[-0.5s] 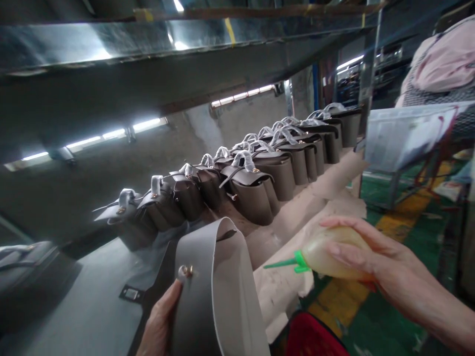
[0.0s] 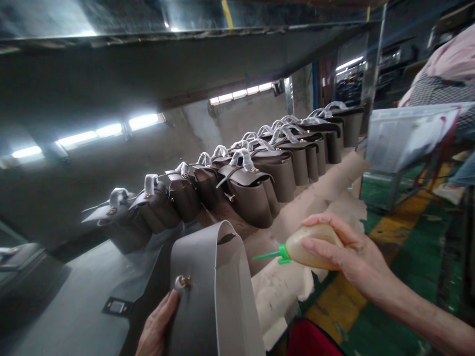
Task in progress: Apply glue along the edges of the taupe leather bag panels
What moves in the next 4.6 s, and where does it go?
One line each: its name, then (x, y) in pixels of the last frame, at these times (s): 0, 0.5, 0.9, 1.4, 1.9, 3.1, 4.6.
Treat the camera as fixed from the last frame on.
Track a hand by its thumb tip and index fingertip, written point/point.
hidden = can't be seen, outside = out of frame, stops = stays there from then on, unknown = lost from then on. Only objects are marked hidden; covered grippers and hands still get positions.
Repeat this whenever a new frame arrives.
taupe leather bag body with open end: (212, 299) (213, 298) (213, 297) (213, 301) (216, 298) (213, 314) (216, 311)
glue squeeze bottle with green nozzle: (312, 247) (296, 244) (293, 247) (300, 260) (293, 252) (321, 303) (324, 290)
right hand: (305, 236)/(307, 228) (290, 238)/(293, 230) (288, 246)/(290, 235) (296, 259)/(295, 248) (288, 251)/(288, 242) (316, 295)/(313, 280) (322, 291)/(322, 273)

